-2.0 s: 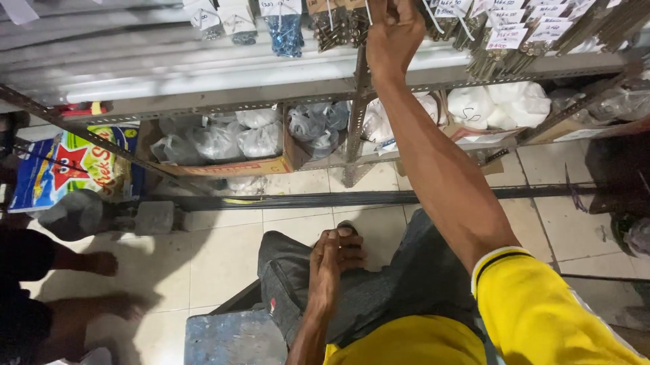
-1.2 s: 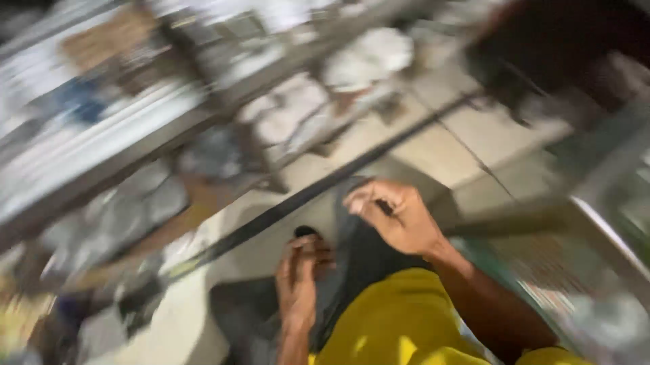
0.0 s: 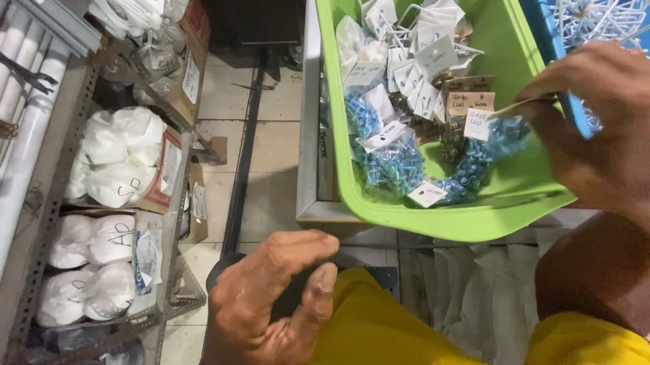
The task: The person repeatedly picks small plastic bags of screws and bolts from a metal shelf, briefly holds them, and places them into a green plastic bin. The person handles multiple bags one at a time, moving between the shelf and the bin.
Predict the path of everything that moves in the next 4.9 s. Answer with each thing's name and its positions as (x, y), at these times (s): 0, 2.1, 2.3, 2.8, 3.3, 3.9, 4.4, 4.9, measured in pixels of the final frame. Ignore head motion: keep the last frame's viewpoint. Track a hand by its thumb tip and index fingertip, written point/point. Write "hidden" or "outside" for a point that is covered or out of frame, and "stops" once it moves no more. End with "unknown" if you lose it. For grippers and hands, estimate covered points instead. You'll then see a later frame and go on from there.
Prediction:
blue screw bag with brown label: (511, 129) outside outside outside outside outside outside outside
blue screw bag with white label: (474, 148) hidden outside outside outside outside hidden hidden
left hand: (328, 267)/(334, 243) outside outside outside outside outside outside outside

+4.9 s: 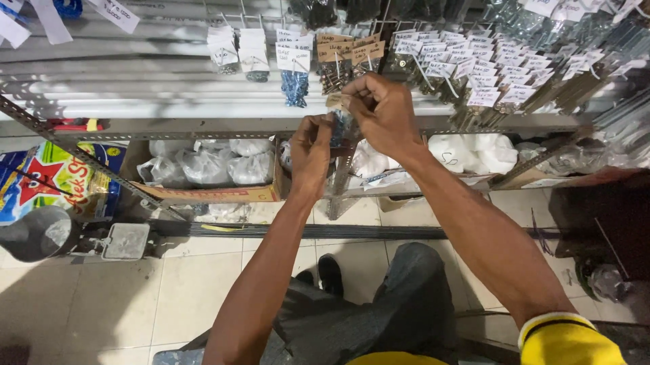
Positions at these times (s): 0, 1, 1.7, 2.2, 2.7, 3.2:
blue screw bag with brown label: (341, 116) (291, 87) (295, 87) (295, 87) (295, 88) (298, 125)
left hand: (327, 113)/(332, 129) (282, 83)/(280, 102) (289, 96)/(283, 107) (270, 109)/(279, 116) (280, 100)/(284, 98) (274, 108)/(298, 108)
right hand: (345, 103)/(341, 97) (300, 63)/(294, 63) (355, 116)/(350, 107) (315, 83)/(309, 61) (304, 75)/(301, 62) (310, 110)/(300, 108)

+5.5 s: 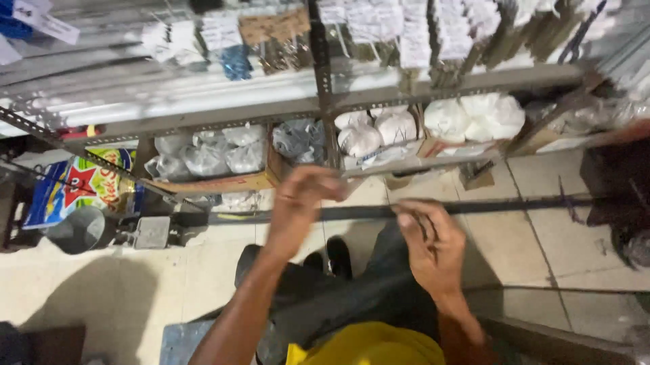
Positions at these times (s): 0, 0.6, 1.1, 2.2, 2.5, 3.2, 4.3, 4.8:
blue screw bag with white label: (234, 55) (234, 55) (224, 54) (277, 189) (320, 229) (368, 259) outside hidden
blue screw bag with white label: hidden hidden hidden hidden hidden (338, 250) outside hidden
left hand: (333, 196)/(337, 192) (221, 96)/(235, 91) (216, 76)/(233, 77) (265, 184)/(278, 179) (316, 242)/(325, 231) (337, 257)/(337, 247) (419, 321)/(436, 302) (407, 318)/(425, 309)
right hand: (403, 218)/(399, 203) (245, 60)/(209, 26) (231, 43)/(226, 34) (264, 159)/(260, 161) (331, 208)/(329, 197) (382, 253)/(383, 265) outside outside

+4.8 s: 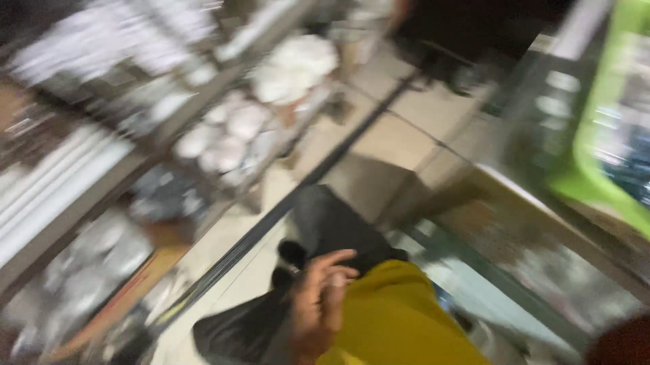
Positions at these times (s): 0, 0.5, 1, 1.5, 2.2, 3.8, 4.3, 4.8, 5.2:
left hand: (337, 277)/(349, 255) (291, 277)/(302, 265) (202, 348)/(216, 330) (186, 363)/(201, 354) (179, 350)/(188, 334) (629, 126)/outside (341, 166)/(345, 150) (62, 231)/(68, 220) (3, 187)/(5, 189)
right hand: (617, 126)/(627, 122) (377, 211)/(364, 199) (37, 228)/(44, 222) outside outside/(5, 239) unknown

